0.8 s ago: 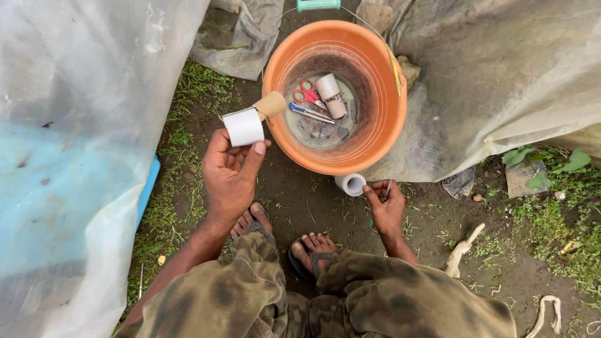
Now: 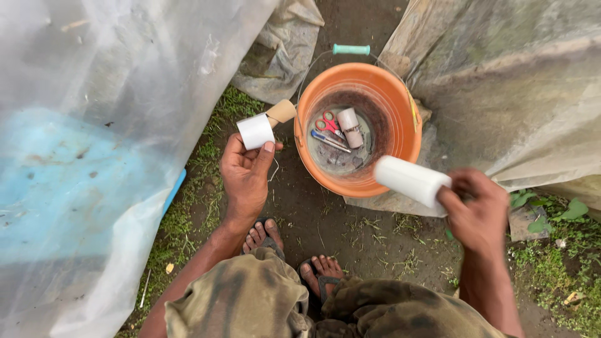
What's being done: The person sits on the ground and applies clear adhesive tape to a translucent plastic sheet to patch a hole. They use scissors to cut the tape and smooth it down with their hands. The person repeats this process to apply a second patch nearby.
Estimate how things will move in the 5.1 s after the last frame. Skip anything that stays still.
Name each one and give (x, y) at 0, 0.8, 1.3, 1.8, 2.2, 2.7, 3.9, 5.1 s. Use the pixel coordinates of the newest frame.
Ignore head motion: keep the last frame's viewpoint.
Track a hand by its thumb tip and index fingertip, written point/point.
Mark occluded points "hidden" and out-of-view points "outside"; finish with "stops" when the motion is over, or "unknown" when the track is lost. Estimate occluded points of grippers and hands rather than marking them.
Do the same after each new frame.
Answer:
white tape roll on cardboard tube: (262, 127) (231, 142) (217, 142) (229, 128) (224, 150) (214, 144) (242, 172) outside
long white tape roll: (411, 182) (366, 160) (381, 108) outside (454, 62) (403, 49) hidden hidden
orange plastic bucket: (357, 130) (349, 140) (354, 100) outside (418, 33) (387, 17) (332, 2) (200, 105)
blue plastic stool: (85, 188) (85, 188) (85, 188) (85, 188) (85, 188) (85, 188) (85, 188) outside
scissors with green and orange handles: hidden (399, 139) (420, 80) (460, 37) (474, 98) (433, 27) outside (193, 254)
left hand: (269, 145)/(264, 134) (238, 154)/(234, 145) (224, 158)/(220, 148) (234, 149)/(231, 136) (227, 170)/(227, 156) (215, 162)/(213, 151) (252, 183)/(246, 177) outside
right hand: (441, 191)/(441, 184) (385, 153)/(388, 149) (401, 101)/(402, 96) (436, 15)/(440, 13) (434, 59)/(438, 60) (421, 48)/(431, 42) (327, 2)/(339, 3) (172, 257)/(167, 255)

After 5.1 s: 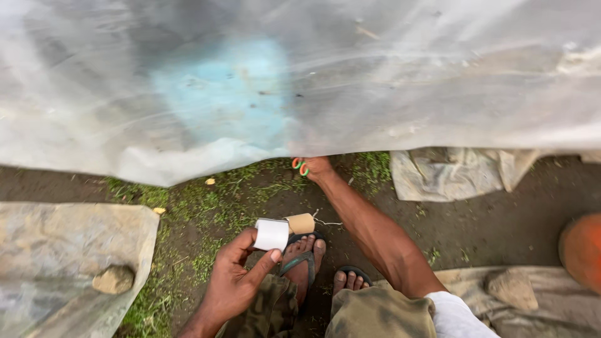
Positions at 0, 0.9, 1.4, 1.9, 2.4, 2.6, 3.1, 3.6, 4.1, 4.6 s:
white tape roll on cardboard tube: (279, 231) (310, 225) (343, 178) (334, 154) (336, 136) (351, 109) (361, 117) (339, 157) (332, 151) (337, 151)
blue plastic stool: (230, 99) (312, 156) (318, 176) (349, 154) (372, 114) (410, 132) (411, 142) (397, 138) (396, 127) (415, 132)
scissors with green and orange handles: (300, 166) (364, 215) (361, 227) (366, 220) (359, 211) (357, 206) (361, 226) (374, 211) (370, 199) (379, 200)
left hand: (278, 255)/(277, 239) (301, 240)/(303, 228) (333, 191)/(337, 186) (326, 166)/(328, 159) (325, 151)/(327, 145) (340, 128)/(341, 114) (351, 131)/(349, 119) (324, 166)/(324, 162) (319, 162)/(322, 157) (323, 160)/(327, 156)
right hand: (296, 149)/(295, 142) (361, 182)/(353, 182) (358, 194)/(349, 197) (362, 187)/(359, 189) (353, 175)/(354, 171) (364, 160)/(367, 154) (365, 179)/(371, 175) (383, 182)/(376, 184) (383, 172)/(390, 176) (404, 163)/(406, 170)

